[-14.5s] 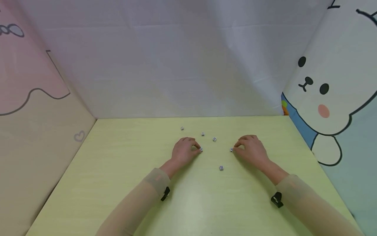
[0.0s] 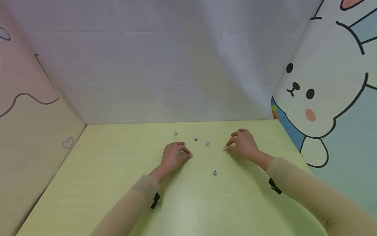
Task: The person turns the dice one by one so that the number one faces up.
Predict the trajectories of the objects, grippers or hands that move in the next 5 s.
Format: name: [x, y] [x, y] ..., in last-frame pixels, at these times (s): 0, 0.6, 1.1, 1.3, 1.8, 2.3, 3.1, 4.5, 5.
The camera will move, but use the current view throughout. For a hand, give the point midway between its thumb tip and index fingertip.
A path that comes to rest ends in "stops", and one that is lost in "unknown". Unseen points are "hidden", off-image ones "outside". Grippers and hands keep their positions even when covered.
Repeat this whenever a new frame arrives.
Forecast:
small white die: [224, 148] [224, 148] [224, 147] [224, 148] [224, 148] [223, 149] [224, 137] [220, 138] [219, 139]
right hand: [227, 148] [226, 148] [226, 148] [225, 148] [225, 148] [224, 148] [225, 138] [222, 138] [220, 139]

